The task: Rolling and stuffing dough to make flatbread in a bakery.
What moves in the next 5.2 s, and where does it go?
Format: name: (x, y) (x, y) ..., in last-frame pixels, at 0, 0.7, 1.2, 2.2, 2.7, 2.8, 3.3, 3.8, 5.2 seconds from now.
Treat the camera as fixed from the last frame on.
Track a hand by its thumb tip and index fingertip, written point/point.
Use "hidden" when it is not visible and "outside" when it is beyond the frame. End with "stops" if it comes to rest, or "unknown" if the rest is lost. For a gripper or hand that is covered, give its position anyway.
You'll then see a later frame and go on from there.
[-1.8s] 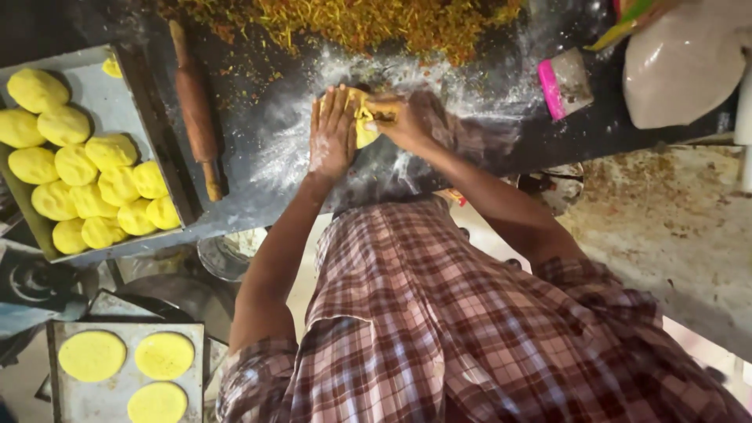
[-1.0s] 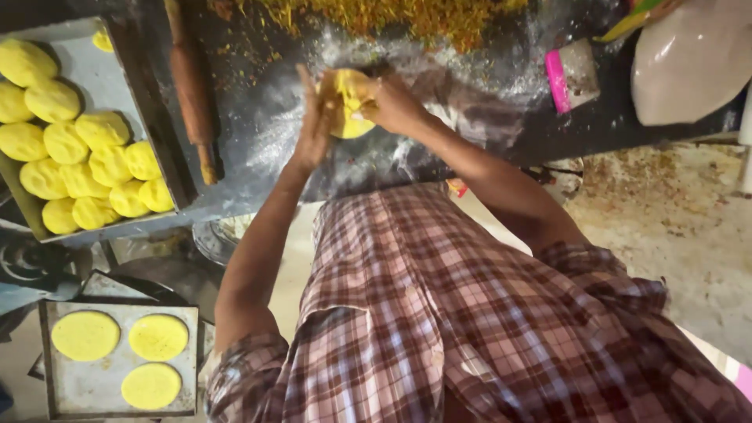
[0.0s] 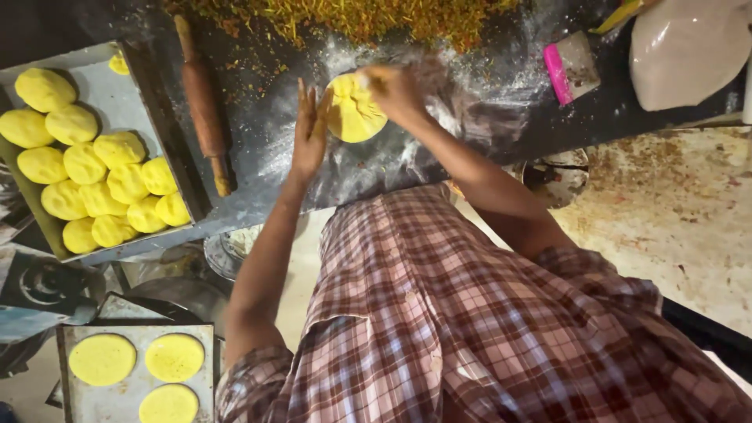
yellow stuffed dough round: (355, 108) (276, 158) (280, 148) (317, 148) (280, 142) (276, 142) (299, 113) (369, 91) (344, 97)
left hand: (323, 117)/(299, 81) (244, 154)/(262, 132) (239, 136)/(271, 115) (299, 165)/(302, 122) (250, 163)/(260, 127) (242, 156)/(256, 123) (252, 113)/(291, 88) (291, 103)/(314, 84) (294, 129)/(310, 113)
right hand: (356, 86)/(353, 83) (360, 110)/(341, 89) unknown

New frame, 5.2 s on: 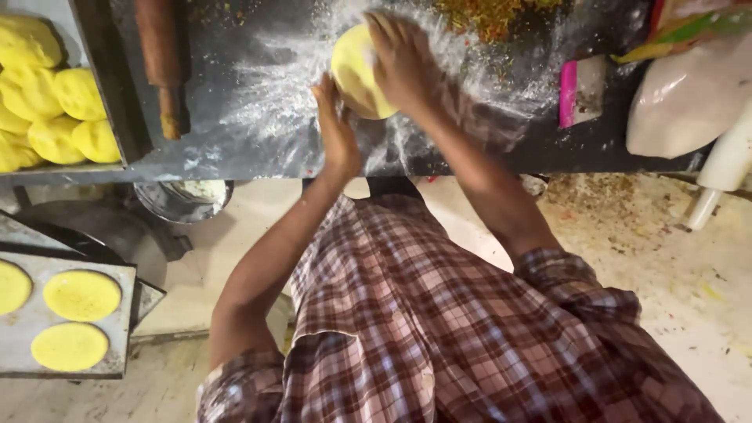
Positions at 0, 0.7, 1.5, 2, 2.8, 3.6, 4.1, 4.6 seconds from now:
yellow stuffed dough round: (369, 72) (386, 85) (377, 90) (383, 90) (389, 97) (373, 83) (373, 87) (362, 90)
left hand: (308, 95)/(324, 78) (302, 105)/(337, 79) (298, 107)/(326, 77) (339, 131)/(334, 100) (373, 158)/(367, 122) (306, 51)/(330, 47) (311, 124)/(323, 99) (290, 85)/(319, 62)
right hand: (384, 53)/(383, 15) (346, 63)/(365, 15) (380, 25)/outside (353, 49)/(379, 0) (361, 74)/(377, 26) (411, 20)/outside (367, 57)/(385, 12) (373, 37)/outside

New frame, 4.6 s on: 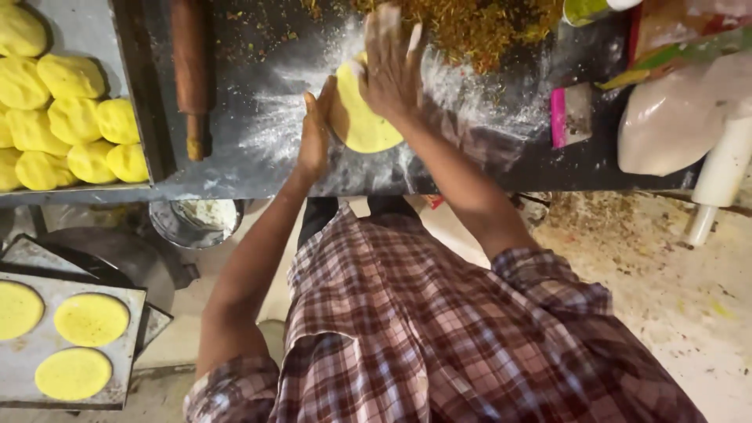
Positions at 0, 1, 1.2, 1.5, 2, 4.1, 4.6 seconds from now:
yellow stuffed dough round: (371, 103) (352, 94) (351, 86) (346, 80) (354, 93) (271, 324) (275, 309)
left hand: (307, 96)/(332, 78) (292, 152)/(317, 134) (299, 152)/(323, 138) (300, 156)/(326, 137) (311, 164)/(338, 150) (244, 331)/(232, 348) (278, 327)/(271, 332)
right hand: (382, 57)/(393, 5) (312, 32)/outside (322, 67)/(320, 21) (300, 91)/(283, 45) (328, 62)/(327, 13) (220, 262)/(218, 257) (295, 247)/(275, 249)

